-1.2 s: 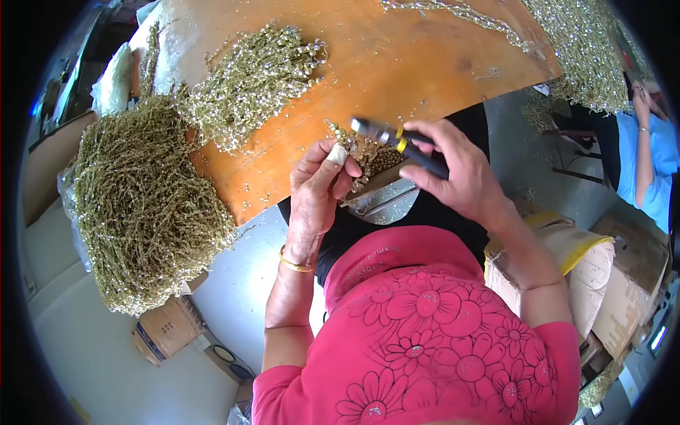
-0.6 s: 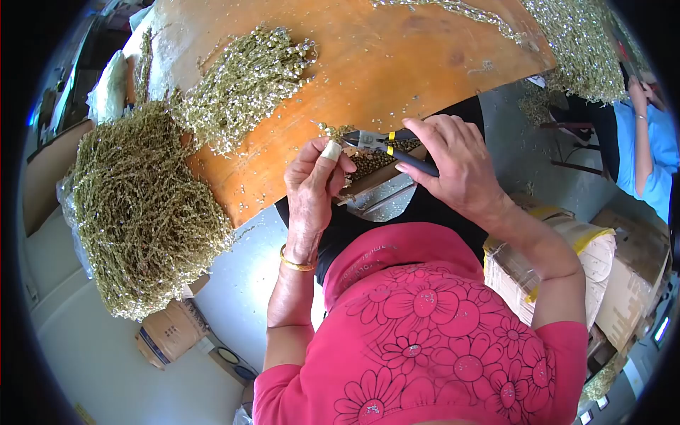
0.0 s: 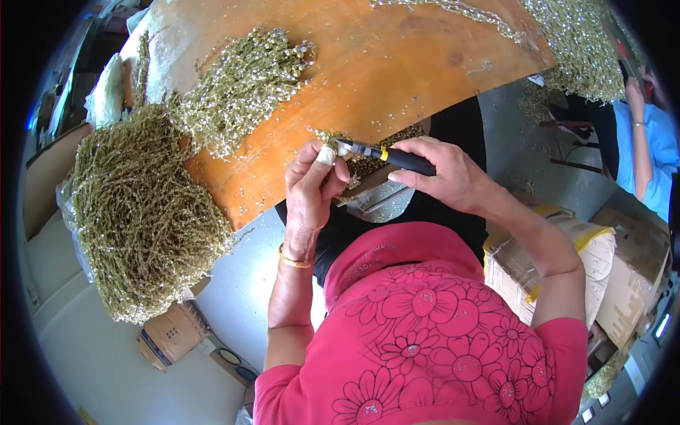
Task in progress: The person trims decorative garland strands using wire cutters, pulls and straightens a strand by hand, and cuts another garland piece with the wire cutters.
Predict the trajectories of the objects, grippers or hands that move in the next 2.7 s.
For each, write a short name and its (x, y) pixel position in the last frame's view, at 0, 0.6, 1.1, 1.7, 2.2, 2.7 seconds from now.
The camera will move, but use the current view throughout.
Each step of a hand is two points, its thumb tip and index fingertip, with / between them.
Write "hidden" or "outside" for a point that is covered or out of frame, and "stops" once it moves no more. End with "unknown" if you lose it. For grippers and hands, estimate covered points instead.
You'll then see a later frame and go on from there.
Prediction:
black and yellow wire cutters: (386, 155) (395, 150) (394, 152) (394, 168) (404, 145) (395, 150)
gold beaded garland piece: (334, 143) (341, 144) (343, 146) (345, 147) (348, 165) (344, 178)
left hand: (325, 149)/(337, 154) (335, 154)/(347, 155) (340, 154)/(352, 161) (336, 153)/(348, 160) (328, 171)/(344, 180) (328, 177)/(345, 190)
right hand: (397, 178)/(400, 150) (413, 171)/(415, 128) (410, 164)/(414, 137) (404, 190)/(402, 190) (429, 141)/(416, 112) (418, 139)/(396, 115)

